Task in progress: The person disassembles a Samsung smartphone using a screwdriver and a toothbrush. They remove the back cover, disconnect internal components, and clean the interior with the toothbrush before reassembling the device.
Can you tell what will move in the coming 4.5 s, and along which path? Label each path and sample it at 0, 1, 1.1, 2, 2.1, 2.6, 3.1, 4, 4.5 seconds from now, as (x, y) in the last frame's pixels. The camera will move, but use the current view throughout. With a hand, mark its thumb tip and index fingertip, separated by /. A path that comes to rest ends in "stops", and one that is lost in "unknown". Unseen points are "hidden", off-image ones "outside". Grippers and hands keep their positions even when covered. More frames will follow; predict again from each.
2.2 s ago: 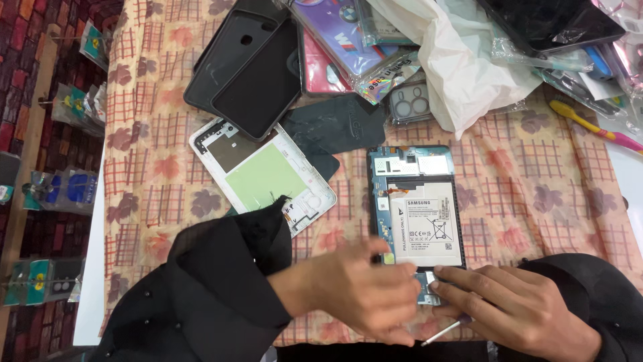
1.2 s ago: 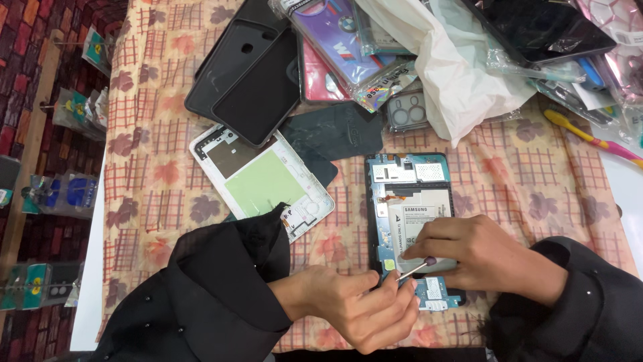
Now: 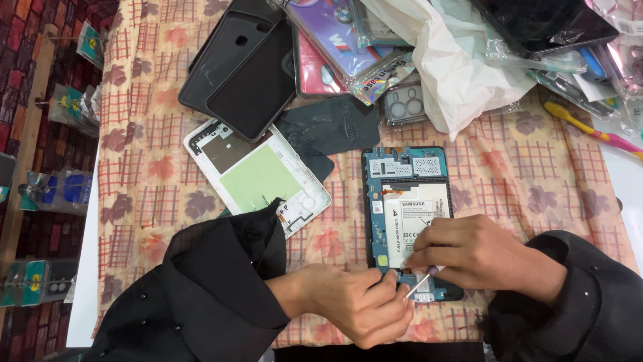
purple and white precision screwdriver: (433, 270) (437, 269) (436, 269) (426, 276) (427, 277) (433, 286) (439, 300) (461, 313) (455, 313)
left hand: (402, 311)/(399, 295) (401, 312)/(404, 304) (398, 312)/(401, 304) (399, 302)/(391, 293) (399, 318)/(387, 292) (397, 311)/(369, 292) (400, 295)/(390, 270) (393, 289)/(394, 278) (402, 299)/(376, 283)
right hand: (433, 272)/(415, 262) (427, 271)/(414, 264) (431, 267)/(412, 262) (430, 283)/(415, 269) (430, 284)/(415, 270) (436, 290)/(418, 275) (435, 295)/(425, 278) (439, 292)/(424, 278) (432, 283)/(426, 278)

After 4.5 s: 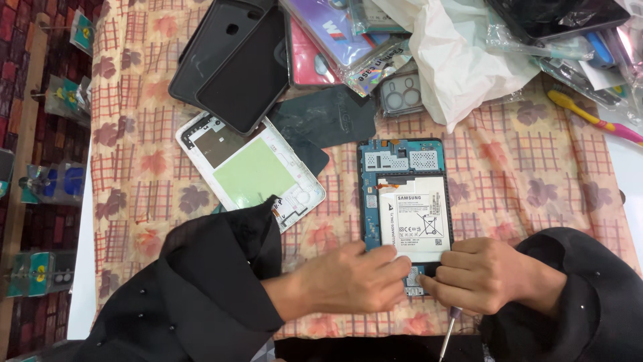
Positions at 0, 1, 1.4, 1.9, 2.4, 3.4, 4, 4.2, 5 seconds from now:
purple and white precision screwdriver: (455, 313) (408, 217) (408, 217) (406, 216) (407, 214) (407, 216) (407, 215) (408, 209) (421, 217)
left hand: (401, 296)/(375, 280) (361, 202)/(361, 185) (360, 200)/(360, 186) (359, 199)/(360, 184) (358, 201)/(362, 185) (355, 202)/(360, 186) (350, 203)/(361, 184) stops
right hand: (432, 281)/(426, 276) (417, 202)/(383, 189) (414, 202)/(384, 189) (408, 201)/(385, 189) (412, 199)/(387, 190) (410, 199)/(386, 189) (410, 200)/(385, 190) (415, 202)/(387, 192) (419, 208)/(388, 191)

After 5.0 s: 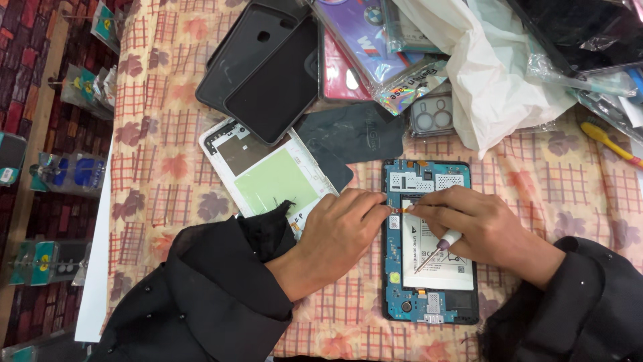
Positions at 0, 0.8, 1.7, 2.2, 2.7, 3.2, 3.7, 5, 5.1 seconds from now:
purple and white precision screwdriver: (445, 242) (421, 263) (454, 195) (449, 203) (447, 206) (448, 205) (462, 206) (429, 226) (421, 223)
left hand: (372, 224)/(384, 206) (379, 222)/(379, 213) (378, 234)/(381, 214) (378, 232)/(382, 211) (378, 229)/(380, 212) (377, 232)/(382, 210) (378, 231)/(382, 209) (376, 218)/(381, 199) (380, 194)/(382, 183)
right hand: (442, 231)/(412, 212) (433, 237)/(417, 214) (460, 192)/(432, 153) (453, 200)/(427, 168) (455, 204)/(424, 169) (458, 205)/(418, 167) (457, 199)/(431, 166) (441, 208)/(427, 175) (434, 205)/(427, 180)

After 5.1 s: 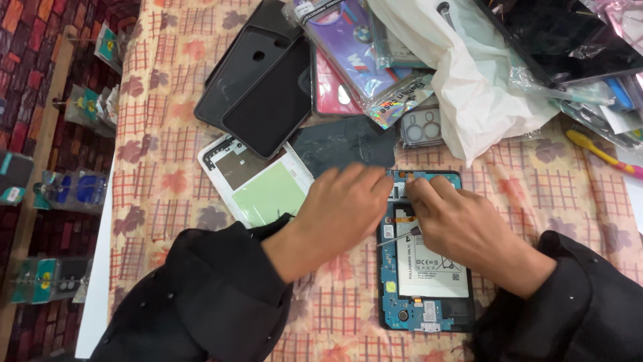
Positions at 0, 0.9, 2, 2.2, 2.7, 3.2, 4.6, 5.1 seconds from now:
purple and white precision screwdriver: (416, 231) (411, 299) (407, 300) (407, 300) (406, 300) (408, 302) (436, 279) (507, 193)
left hand: (375, 205)/(377, 194) (396, 185)/(404, 172) (416, 171)/(406, 163) (415, 170)/(408, 159) (420, 174)/(405, 168) (420, 176)/(409, 171) (406, 174)/(405, 166) (405, 166)/(411, 162)
right hand: (428, 214)/(420, 189) (419, 275)/(390, 239) (417, 276)/(390, 244) (415, 275)/(389, 244) (415, 280)/(388, 244) (416, 280)/(390, 245) (429, 262)/(407, 244) (482, 186)/(473, 162)

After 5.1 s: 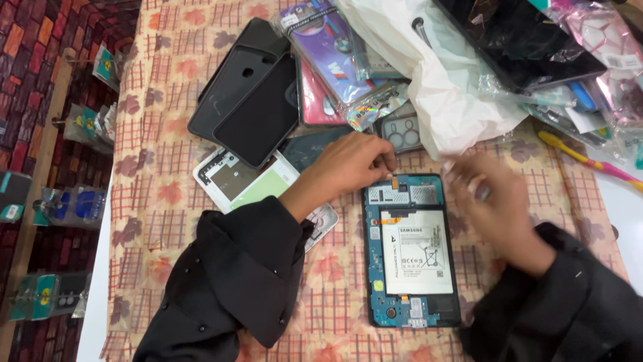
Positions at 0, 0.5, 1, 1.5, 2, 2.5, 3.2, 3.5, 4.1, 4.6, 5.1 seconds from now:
purple and white precision screwdriver: (480, 189) (480, 156) (476, 188) (478, 164) (488, 175) (487, 167) (489, 178) (483, 173) (478, 183) (494, 170) (498, 167)
left hand: (387, 169)/(392, 165) (387, 173)/(388, 168) (398, 204)/(395, 171) (404, 205)/(399, 174) (401, 206)/(392, 178) (401, 193)/(404, 176) (397, 183)/(398, 172) (398, 184)/(399, 173) (397, 186)/(399, 175) (398, 186)/(401, 173) (393, 203)/(393, 178)
right hand: (458, 184)/(448, 162) (477, 159)/(488, 134) (464, 192)/(457, 174) (454, 181)/(452, 182) (460, 183)/(457, 187) (458, 177)/(454, 179) (458, 186)/(461, 181) (457, 186)/(455, 182) (451, 187)/(453, 186) (462, 180)/(460, 185) (468, 172)/(461, 165)

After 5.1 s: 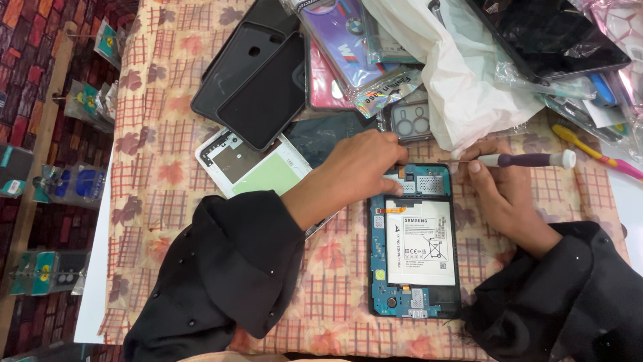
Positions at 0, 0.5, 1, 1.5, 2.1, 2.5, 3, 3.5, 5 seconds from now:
purple and white precision screwdriver: (506, 160) (505, 166) (505, 169) (460, 200) (443, 217) (438, 221) (442, 214) (429, 263) (426, 328)
left hand: (396, 193)/(397, 168) (393, 186)/(390, 161) (400, 177)/(404, 175) (386, 176)/(395, 158) stops
right hand: (475, 164)/(468, 157) (487, 167)/(463, 159) (483, 173)/(467, 157) (442, 193)/(428, 186) (435, 217)/(423, 209) (429, 220)/(423, 209) (429, 213)/(424, 208) (424, 250)/(409, 243) (418, 334)/(442, 336)

